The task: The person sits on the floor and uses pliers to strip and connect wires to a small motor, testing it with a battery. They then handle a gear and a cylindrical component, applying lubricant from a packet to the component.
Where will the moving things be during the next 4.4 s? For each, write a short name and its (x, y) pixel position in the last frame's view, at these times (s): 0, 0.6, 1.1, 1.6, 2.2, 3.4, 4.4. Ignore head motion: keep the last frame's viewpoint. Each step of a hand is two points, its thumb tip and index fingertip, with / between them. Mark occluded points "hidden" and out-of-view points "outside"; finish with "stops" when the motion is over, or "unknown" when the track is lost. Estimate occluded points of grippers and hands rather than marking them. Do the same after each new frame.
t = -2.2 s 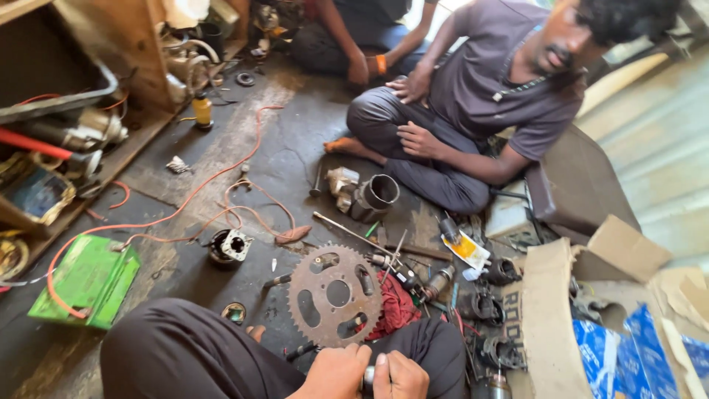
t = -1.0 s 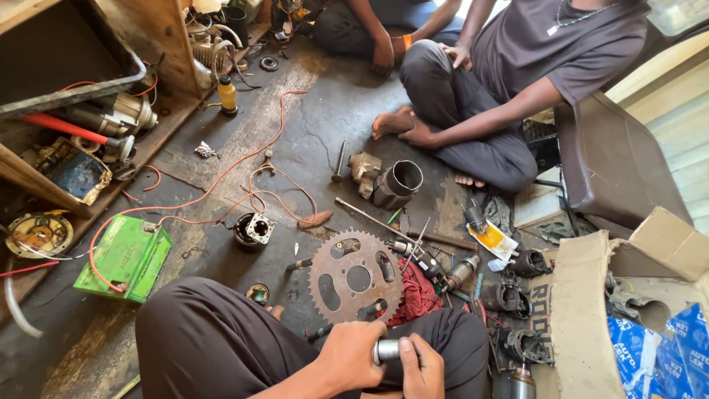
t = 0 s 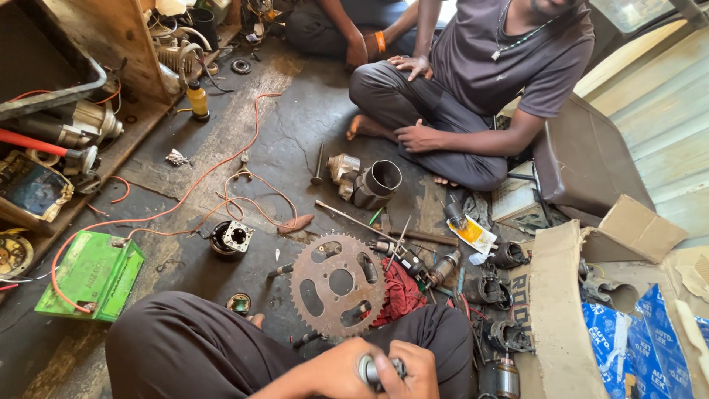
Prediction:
metal starter drive pinion: (377, 370) (382, 391) (378, 333) (373, 327) (323, 299) (296, 271) (303, 312)
sprocket gear stand with legs: (339, 283) (339, 283) (339, 283) (352, 271) (292, 116) (260, 118) (260, 118)
hollow dark cylindrical motor housing: (378, 183) (378, 183) (378, 183) (378, 183) (378, 183) (357, 265) (332, 298)
left hand: (373, 391)/(373, 380) outside (380, 364)/(377, 345) (376, 369)/(378, 353) (329, 339)/(333, 324) (308, 283)/(288, 268) (303, 326)/(295, 301)
right hand: (377, 356)/(396, 367) (408, 343)/(403, 371) (411, 308)/(407, 302) (399, 297)/(382, 274) (306, 137)/(305, 123) (345, 273)/(374, 242) (478, 261)/(483, 254)

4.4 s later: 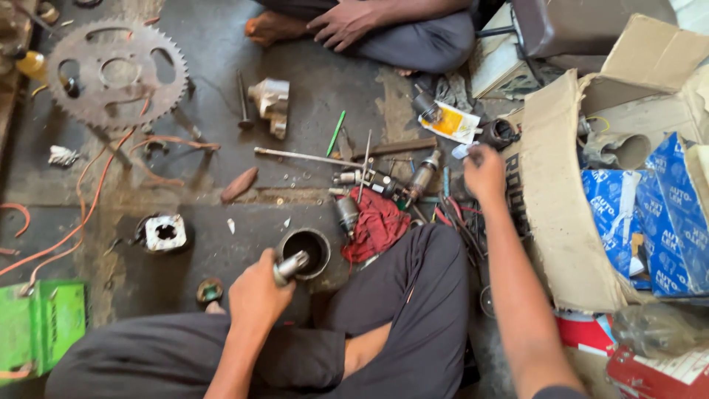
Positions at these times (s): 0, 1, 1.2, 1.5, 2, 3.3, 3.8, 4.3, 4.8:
metal starter drive pinion: (288, 268) (293, 271) (292, 275) (289, 284) (287, 270) (334, 320) (336, 334) (318, 320) (283, 300)
yellow and white lubricant packet: (450, 122) (450, 122) (446, 129) (446, 130) (451, 133) (307, 276) (307, 288) (320, 272) (282, 254)
left hand: (292, 281)/(276, 260) (295, 286)/(278, 264) (296, 287)/(280, 262) (292, 296)/(276, 269) (309, 279)/(294, 268) (345, 329)/(341, 299) (350, 341)/(345, 307) (340, 320)/(336, 301) (308, 291)/(299, 280)
right hand: (463, 153)/(467, 143) (473, 115)/(482, 112) (451, 129)/(466, 116) (456, 130)/(470, 124) (467, 164)/(475, 142) (363, 299)/(347, 284) (368, 314)/(351, 299) (381, 301)/(406, 282) (370, 192)/(372, 188)

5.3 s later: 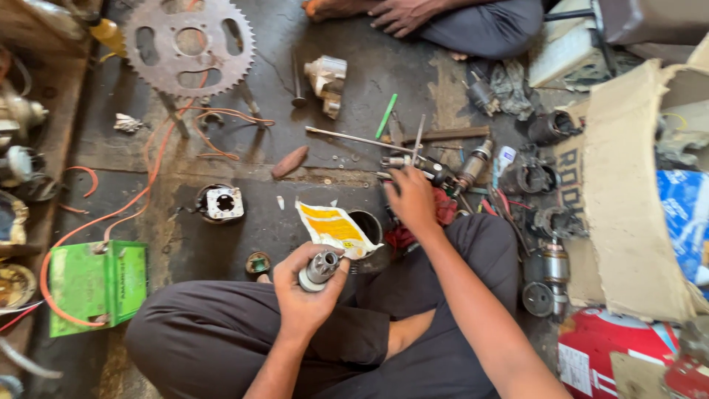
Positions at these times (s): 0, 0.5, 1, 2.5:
metal starter drive pinion: (319, 269) (331, 268) (334, 270) (349, 260)
yellow and white lubricant packet: (336, 228) (340, 228) (346, 233) (359, 231)
left hand: (345, 261)/(339, 255) (352, 264)/(344, 256) (358, 265)/(349, 257) (371, 261)/(362, 251)
right hand: (383, 181)/(389, 167) (382, 166)/(382, 161) (459, 173)/(468, 166) (448, 129)/(437, 136)

